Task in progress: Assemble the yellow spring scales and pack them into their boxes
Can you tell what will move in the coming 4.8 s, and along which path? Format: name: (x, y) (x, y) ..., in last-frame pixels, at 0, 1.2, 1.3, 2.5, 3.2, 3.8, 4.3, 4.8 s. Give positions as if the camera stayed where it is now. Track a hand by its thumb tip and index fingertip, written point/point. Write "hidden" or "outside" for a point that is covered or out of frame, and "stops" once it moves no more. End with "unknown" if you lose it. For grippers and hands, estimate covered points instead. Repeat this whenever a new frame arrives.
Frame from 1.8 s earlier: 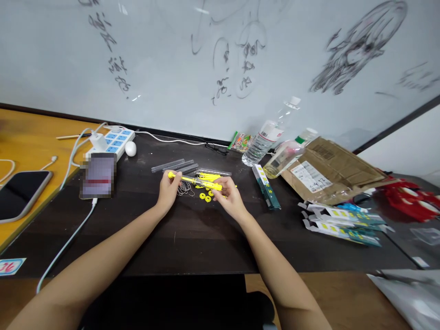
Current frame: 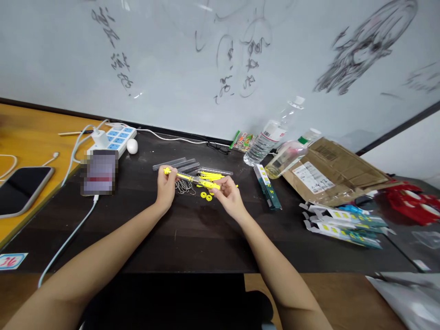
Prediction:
yellow spring scale with clear tube: (192, 179) (198, 181) (205, 184) (198, 195) stops
left hand: (175, 169)/(173, 171) (181, 173)/(183, 175) (190, 183)/(191, 188) (208, 199)/(215, 184) (209, 200)/(215, 184) (208, 200)/(215, 187) stops
right hand: (212, 189)/(215, 185) (219, 186)/(223, 182) (224, 183)/(227, 181) (219, 189)/(217, 184) (218, 190)/(219, 187) (216, 191)/(218, 188) (215, 186)/(223, 191) (216, 189)/(219, 188)

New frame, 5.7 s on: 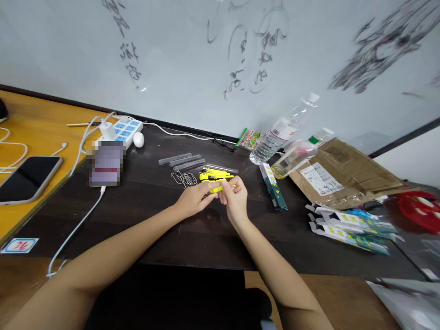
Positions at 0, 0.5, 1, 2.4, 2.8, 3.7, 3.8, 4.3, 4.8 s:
yellow spring scale with clear tube: (204, 193) (203, 193) (203, 193) (181, 182) (191, 192) (194, 199) stops
small metal wire ring: hidden hidden hidden (195, 177) (210, 181) (213, 181) (212, 181) (214, 181) hidden
left hand: (215, 196)/(222, 184) (214, 195)/(221, 183) (215, 195)/(221, 182) (189, 166)/(187, 163) (201, 176)/(199, 174) (209, 185)/(206, 183) (209, 185)/(206, 183) (209, 187)/(206, 186) (209, 189)/(206, 188)
right hand: (224, 181)/(230, 187) (222, 183)/(227, 186) (222, 183)/(224, 183) (200, 175)/(198, 177) (216, 182)/(218, 184) (214, 187)/(213, 186) stops

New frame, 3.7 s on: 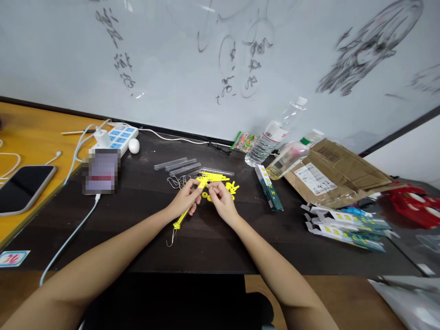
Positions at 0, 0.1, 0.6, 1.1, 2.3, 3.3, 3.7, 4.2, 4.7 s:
left hand: (204, 188)/(201, 186) (204, 189)/(202, 187) (204, 191)/(202, 189) (204, 192)/(202, 192) (203, 188)/(199, 193) (202, 188)/(203, 199) (203, 191)/(206, 201) (211, 196)/(206, 196) (208, 192)/(207, 198)
right hand: (209, 191)/(208, 189) (210, 191)/(208, 189) (212, 190)/(210, 192) (211, 190)/(209, 192) (204, 192)/(206, 197) (206, 192)/(206, 195) (209, 188)/(209, 194) (213, 186)/(216, 186) (216, 185)/(214, 182)

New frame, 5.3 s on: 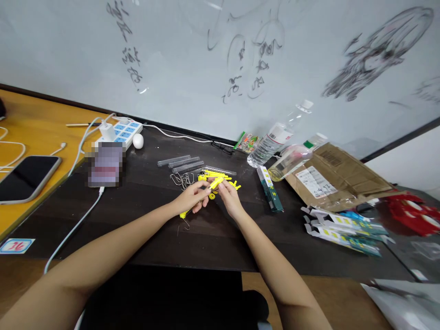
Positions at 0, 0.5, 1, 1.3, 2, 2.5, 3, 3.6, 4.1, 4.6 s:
yellow spring scale with clear tube: (200, 197) (226, 186) (225, 187) (227, 185) (230, 186) (229, 185) (231, 185) (231, 184) (221, 183) (214, 181)
left hand: (213, 189)/(213, 190) (216, 196)/(220, 198) (216, 197)/(219, 201) (217, 202)/(214, 196) (218, 208)/(221, 193) (214, 209)/(219, 189) (212, 212)/(220, 186) (211, 216)/(220, 189) (213, 197)/(213, 188) (208, 191)/(207, 191)
right hand: (218, 185)/(210, 181) (244, 171)/(234, 171) (241, 172)/(231, 172) (241, 171)/(234, 171) (246, 169)/(238, 163) (238, 172)/(230, 172) (243, 171)/(234, 171) (243, 171)/(234, 171) (222, 178)/(213, 178) (333, 221)/(317, 208)

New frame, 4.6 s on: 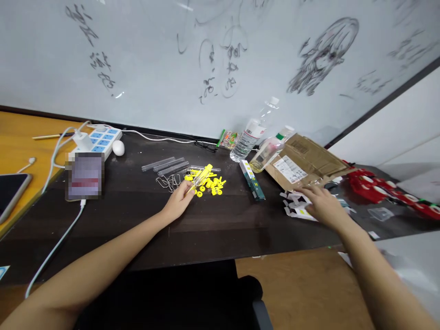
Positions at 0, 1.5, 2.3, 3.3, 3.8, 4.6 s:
yellow spring scale with clear tube: (199, 180) (184, 178) (185, 178) (189, 179) (179, 188) (183, 200)
long white and teal box: (319, 201) (219, 201) (219, 198) (229, 203) (232, 202) (220, 209)
left hand: (194, 191)/(193, 191) (184, 184)/(185, 184) (189, 185)/(191, 182) (191, 186)/(192, 182) (179, 191)/(179, 187) (185, 210)/(188, 200)
right hand: (305, 202)/(291, 192) (202, 199)/(193, 183) (206, 195)/(196, 179) (201, 198)/(202, 187) (204, 195)/(204, 181) (193, 211)/(188, 194)

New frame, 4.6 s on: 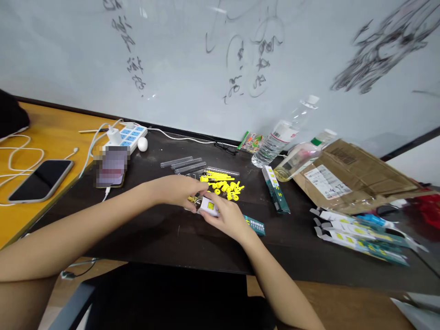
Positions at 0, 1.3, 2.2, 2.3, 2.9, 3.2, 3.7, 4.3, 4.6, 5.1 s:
long white and teal box: (232, 216) (238, 215) (238, 215) (238, 215) (238, 216) (238, 216) (238, 213) (233, 209) (228, 202) (207, 193)
left hand: (196, 211)/(200, 200) (208, 197)/(218, 197) (206, 196)/(205, 200) (207, 197)/(205, 200) (202, 194)/(199, 195) (207, 200)/(204, 201) (212, 210)/(211, 183) (205, 177)/(201, 177) (195, 165)/(192, 155) (187, 155)/(199, 159)
right hand: (204, 212)/(201, 194) (211, 207)/(211, 191) (212, 209)/(209, 187) (211, 209)/(209, 188) (211, 209)/(208, 187) (211, 208)/(209, 186) (213, 208)/(214, 189) (217, 209)/(217, 190) (213, 202)/(215, 190) (205, 210)/(208, 193)

